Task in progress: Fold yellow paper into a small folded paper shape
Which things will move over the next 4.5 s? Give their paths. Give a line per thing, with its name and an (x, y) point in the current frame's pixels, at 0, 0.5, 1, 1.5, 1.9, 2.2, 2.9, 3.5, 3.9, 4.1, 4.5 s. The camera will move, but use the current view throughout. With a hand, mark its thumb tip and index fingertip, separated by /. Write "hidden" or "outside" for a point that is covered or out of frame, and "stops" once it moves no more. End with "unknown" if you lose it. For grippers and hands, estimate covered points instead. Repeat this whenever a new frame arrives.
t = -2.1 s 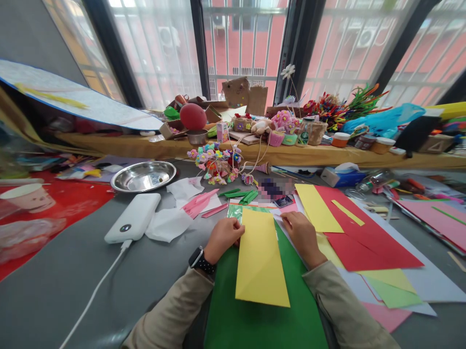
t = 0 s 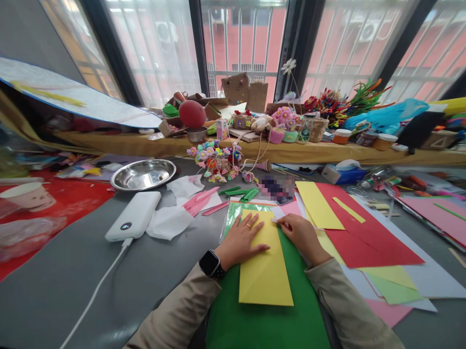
yellow paper sheet: (264, 262) (259, 251) (259, 251) (259, 251) (259, 250) hidden hidden hidden (257, 247) hidden hidden
clear pink patterned ruler: (276, 223) (277, 225) (276, 228) (278, 233) (279, 232) (279, 232) (277, 232) (276, 232) (275, 228) (275, 229) (275, 237)
left hand: (270, 248)/(266, 223) (263, 236)/(260, 217) unknown
right hand: (283, 223)/(277, 224) (282, 228)/(277, 226) (281, 230)/(274, 230) (280, 234)/(275, 234) (281, 234)/(275, 234) (281, 234)/(275, 234) (282, 235)/(274, 234) (281, 235)/(274, 234) (278, 230)/(272, 231) (277, 232)/(271, 232) (280, 239)/(274, 240)

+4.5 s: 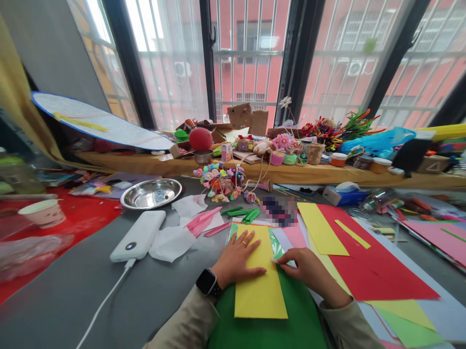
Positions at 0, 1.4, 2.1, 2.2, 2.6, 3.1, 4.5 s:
clear pink patterned ruler: (278, 262) (278, 266) (279, 274) (279, 275) (281, 283) (286, 307) (291, 332)
right hand: (283, 264)/(277, 265) (284, 270)/(278, 268) (283, 279)/(280, 278) (283, 279)/(281, 278) (286, 288)/(284, 286) (292, 309)/(287, 307) (298, 327)/(288, 327)

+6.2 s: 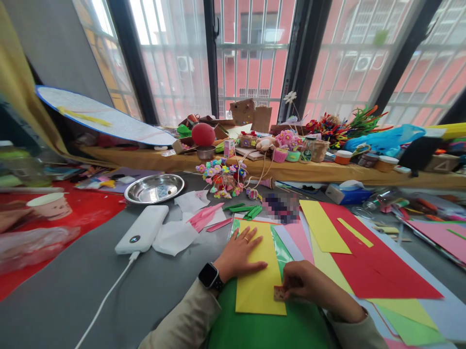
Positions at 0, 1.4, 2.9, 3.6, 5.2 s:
yellow paper sheet: hidden hidden (260, 271) (265, 255) (266, 255)
clear pink patterned ruler: (280, 294) (279, 280) (313, 262) stops
right hand: (285, 296)/(289, 293) (284, 286)/(289, 283) (265, 246)/(267, 230) (278, 233)/(281, 226) (267, 258)/(275, 220)

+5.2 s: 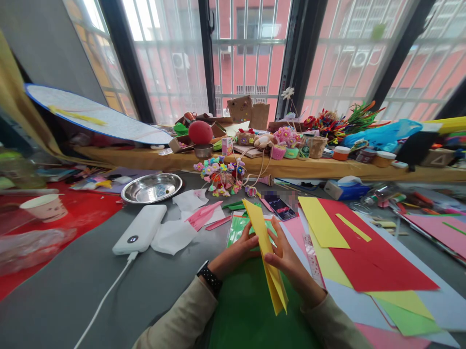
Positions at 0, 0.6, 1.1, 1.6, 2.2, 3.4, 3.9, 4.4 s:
yellow paper sheet: (266, 252) (267, 255) (268, 253) (271, 241) (268, 237) (277, 261) (270, 251) (281, 210)

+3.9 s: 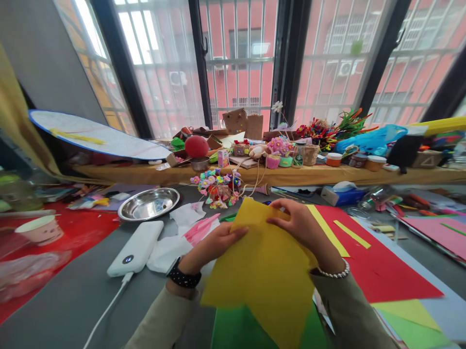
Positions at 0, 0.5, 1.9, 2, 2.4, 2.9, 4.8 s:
yellow paper sheet: (264, 266) (271, 224) (287, 238) (287, 238) (287, 241) (290, 244) (275, 293)
left hand: (250, 232)/(258, 233) (249, 207)/(250, 185) (272, 223)/(275, 219) (273, 225)/(276, 219) (275, 225)/(277, 216) (278, 228)/(280, 215) (257, 245)/(255, 248)
right hand: (269, 218)/(271, 209) (287, 206)/(284, 209) (289, 220)/(279, 211) (289, 220)/(279, 211) (288, 219)/(278, 212) (288, 221)/(282, 216) (289, 251)/(283, 252)

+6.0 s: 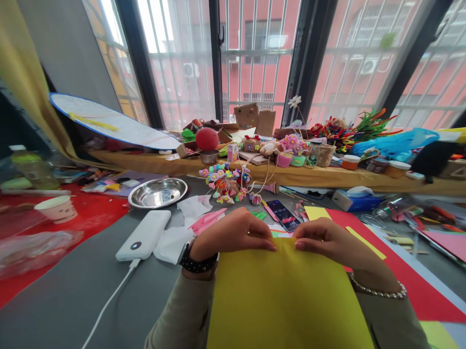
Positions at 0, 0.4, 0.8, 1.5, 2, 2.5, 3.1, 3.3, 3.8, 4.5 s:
yellow paper sheet: (285, 299) (291, 298) (298, 305) (299, 304) (299, 302) (295, 302) (300, 302) (300, 302) (294, 266) (288, 208)
left hand: (276, 249)/(269, 250) (278, 248)/(269, 250) (281, 261)/(275, 264) (281, 255)/(274, 258) (281, 254)/(275, 257) (280, 253)/(275, 257) (278, 250)/(277, 254) (279, 250)/(276, 254) (258, 212)/(260, 197) (262, 194)/(260, 193)
right hand: (294, 242)/(294, 253) (296, 243)/(298, 252) (305, 261)/(307, 265) (304, 249)/(304, 259) (303, 249)/(303, 258) (304, 252)/(305, 258) (308, 251)/(308, 259) (308, 249)/(307, 257) (317, 223)/(314, 229) (320, 206)/(317, 197)

